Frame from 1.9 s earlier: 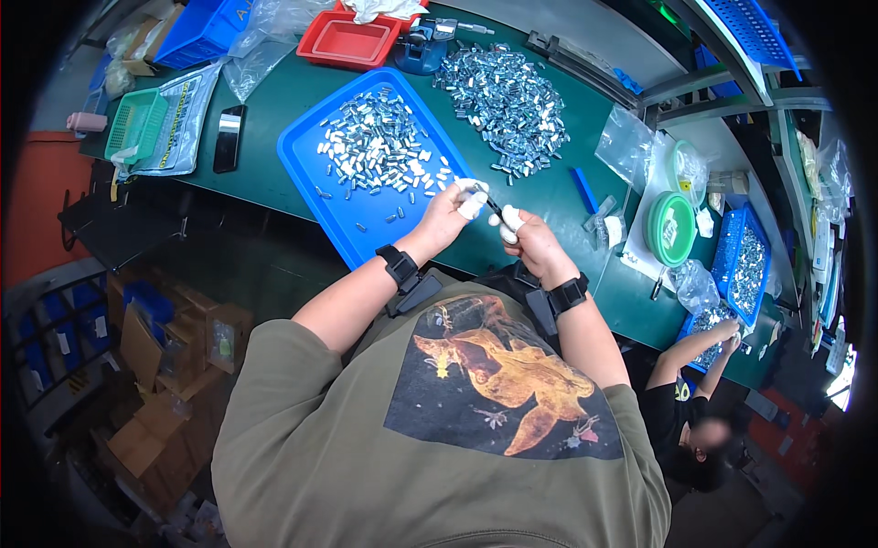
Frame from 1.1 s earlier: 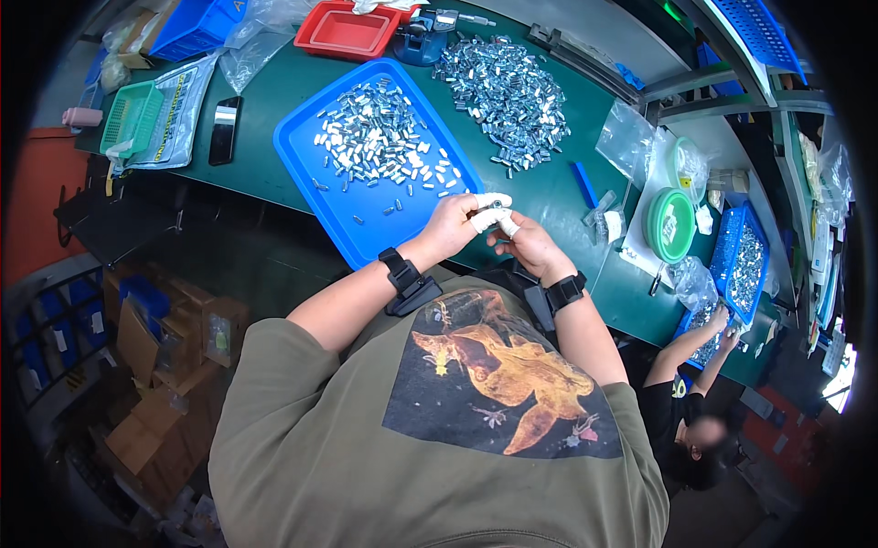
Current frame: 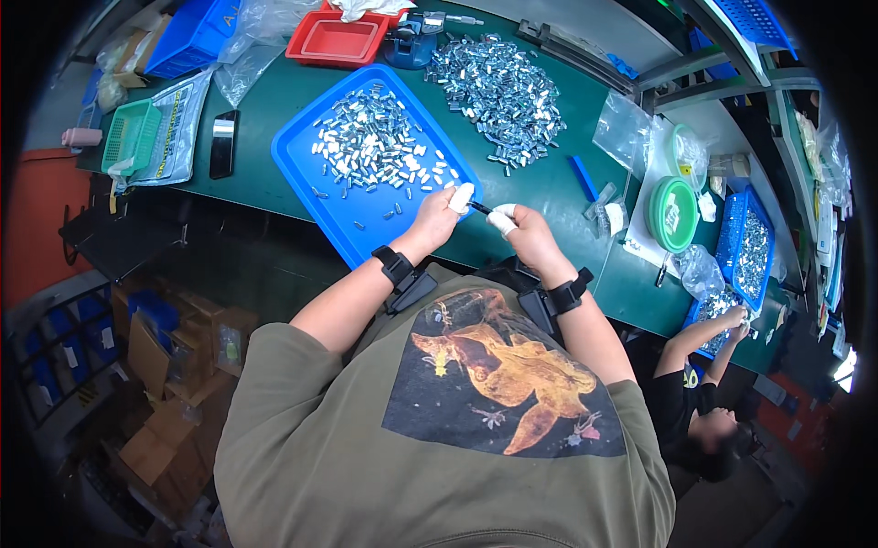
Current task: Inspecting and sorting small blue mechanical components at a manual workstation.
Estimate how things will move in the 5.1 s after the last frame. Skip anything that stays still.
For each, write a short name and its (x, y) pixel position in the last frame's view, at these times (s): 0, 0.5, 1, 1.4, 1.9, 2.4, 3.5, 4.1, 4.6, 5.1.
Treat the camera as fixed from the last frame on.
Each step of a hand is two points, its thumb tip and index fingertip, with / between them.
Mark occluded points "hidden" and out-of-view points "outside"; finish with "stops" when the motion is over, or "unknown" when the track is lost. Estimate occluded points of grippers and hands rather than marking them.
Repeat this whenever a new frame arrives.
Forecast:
black-handled thread gauge: (484, 210) (480, 207) (478, 211) (464, 202) (448, 200) (451, 203) (515, 205) (525, 199) (494, 199) (488, 210)
small blue metal sleeve: hidden hidden hidden hidden hidden hidden hidden (491, 160) (475, 187) (468, 199)
left hand: (468, 194)/(468, 203) (467, 188)/(467, 205) (464, 190)/(464, 208) (446, 189)/(453, 191) (411, 185)/(427, 190) (408, 184)/(425, 189) (485, 170)/(481, 158) (487, 161)/(489, 158) (472, 187)/(477, 182) (467, 202)/(471, 193)
right hand: (492, 213)/(489, 220) (489, 215)/(486, 225) (490, 212)/(486, 225) (472, 205)/(466, 213) (461, 205)/(465, 203) (463, 207)/(466, 207) (520, 215)/(519, 216) (532, 212)/(533, 209) (507, 209)/(509, 208) (499, 213)/(500, 217)

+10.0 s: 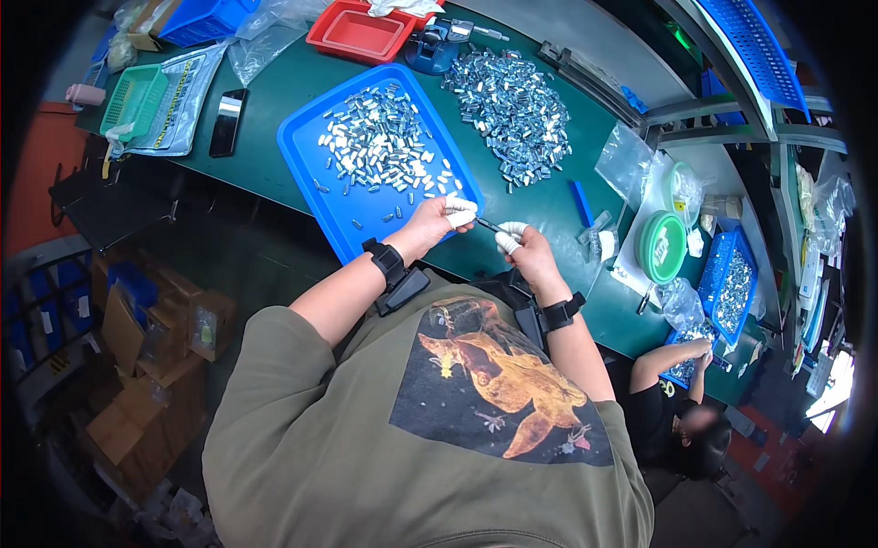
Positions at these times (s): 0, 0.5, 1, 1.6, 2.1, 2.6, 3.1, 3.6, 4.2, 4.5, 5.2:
black-handled thread gauge: (492, 227) (494, 219) (495, 219) (488, 219) (494, 221) hidden hidden hidden (480, 218) (465, 208) (467, 212)
small blue metal sleeve: (472, 215) (472, 207) hidden hidden hidden (493, 214) (495, 219) (491, 215) (471, 205) (453, 199) (456, 197)
left hand: (471, 213)/(475, 213) (470, 200)/(474, 216) (480, 198)/(481, 214) (478, 196)/(475, 215) (484, 198)/(481, 216) (495, 216)/(501, 208) (504, 228)/(506, 218) (500, 222)/(500, 216) (472, 202)/(482, 198) (453, 194)/(461, 193) (455, 191)/(462, 190)
right hand: (501, 229)/(499, 234) (504, 227)/(502, 225) (503, 220)/(499, 228) (496, 222)/(491, 231) (504, 223)/(499, 238) (502, 225)/(493, 227) (497, 234)/(484, 232) (498, 230)/(486, 236) (489, 229)/(480, 234) (475, 219)/(469, 222) (471, 222)/(466, 231)

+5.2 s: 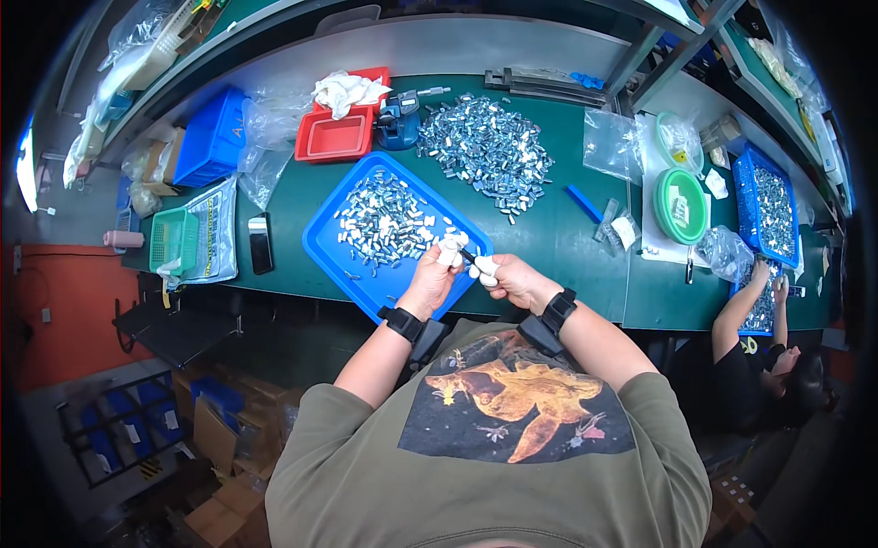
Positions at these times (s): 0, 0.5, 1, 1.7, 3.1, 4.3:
black-handled thread gauge: (471, 258) (472, 258) (467, 252) (452, 262) (491, 246) (540, 254)
small blue metal sleeve: (457, 248) (459, 243) (457, 243) (436, 261) hidden hidden
left hand: (453, 244)/(460, 241) (453, 240)/(465, 237) (453, 242)/(460, 239) (420, 258)/(435, 257) (428, 260)/(435, 261) (511, 228)/(515, 222)
right hand: (478, 265)/(475, 274) (480, 256)/(474, 270) (480, 263)/(474, 268) (466, 265)/(470, 265) (497, 252)/(501, 251) (547, 263)/(548, 259)

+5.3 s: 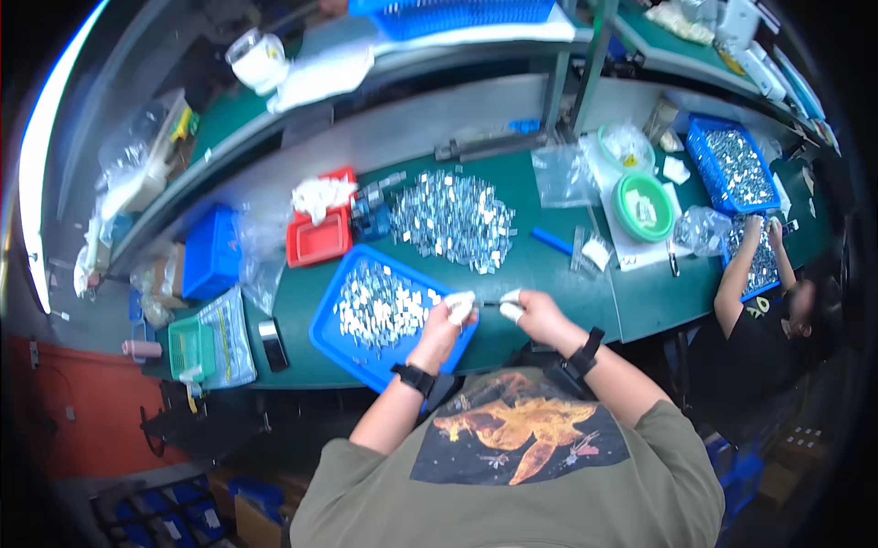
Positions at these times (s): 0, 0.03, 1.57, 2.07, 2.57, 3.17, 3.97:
black-handled thread gauge: (495, 304) (494, 303) (525, 305) (548, 302) (534, 296) (537, 299) (518, 303)
small blue metal sleeve: (473, 303) (472, 303) (506, 300) (528, 294) (515, 289) (516, 294) (501, 300)
left hand: (466, 302)/(472, 298) (466, 303)/(471, 297) (505, 304)/(506, 293) (526, 299)/(530, 288) (514, 292)/(518, 282) (513, 297)/(517, 284) (499, 306)/(502, 296)
right hand: (503, 311)/(504, 306) (502, 310)/(503, 305) (532, 304)/(533, 310) (550, 306)/(551, 310) (541, 298)/(541, 304) (543, 300)/(544, 306) (524, 302)/(527, 308)

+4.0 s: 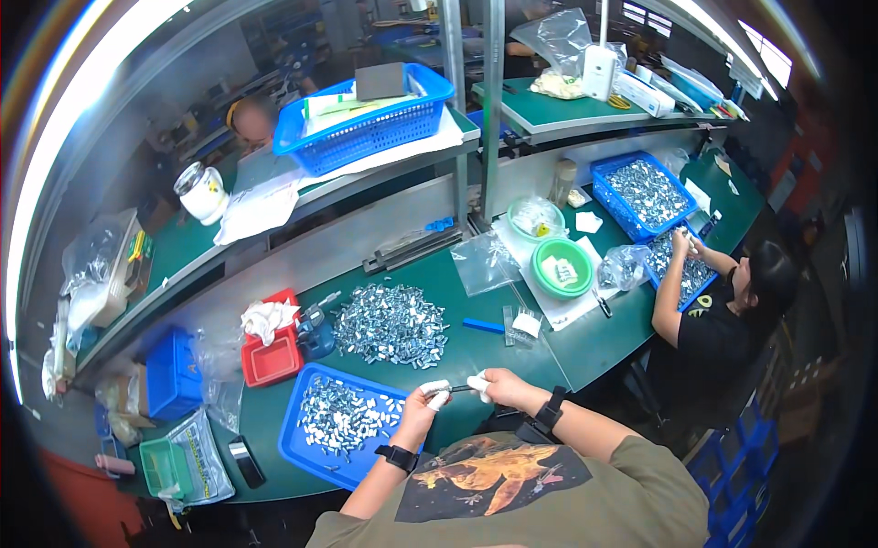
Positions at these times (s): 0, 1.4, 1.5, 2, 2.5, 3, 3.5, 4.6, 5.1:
black-handled thread gauge: (462, 388) (465, 389) (466, 387) (465, 393) (449, 376) (437, 386) (437, 386) hidden hidden
small blue metal sleeve: (446, 389) (448, 389) (449, 390) (450, 396) (434, 378) (423, 386) hidden (438, 392) (438, 386)
left hand: (445, 394)/(446, 385) (448, 393)/(448, 384) (448, 394)/(449, 385) (449, 398)/(450, 388) (425, 376)/(436, 371) (417, 378)/(432, 390) (420, 379)/(431, 390) (447, 396)/(447, 383) (444, 392)/(445, 380)
right hand: (467, 385)/(472, 390) (473, 391)/(478, 397) (472, 383)/(476, 390) (473, 391)/(476, 393) (458, 376)/(459, 374) (447, 388)/(450, 379) (446, 384)/(451, 385) (451, 390)/(448, 394) (451, 387)/(449, 397)

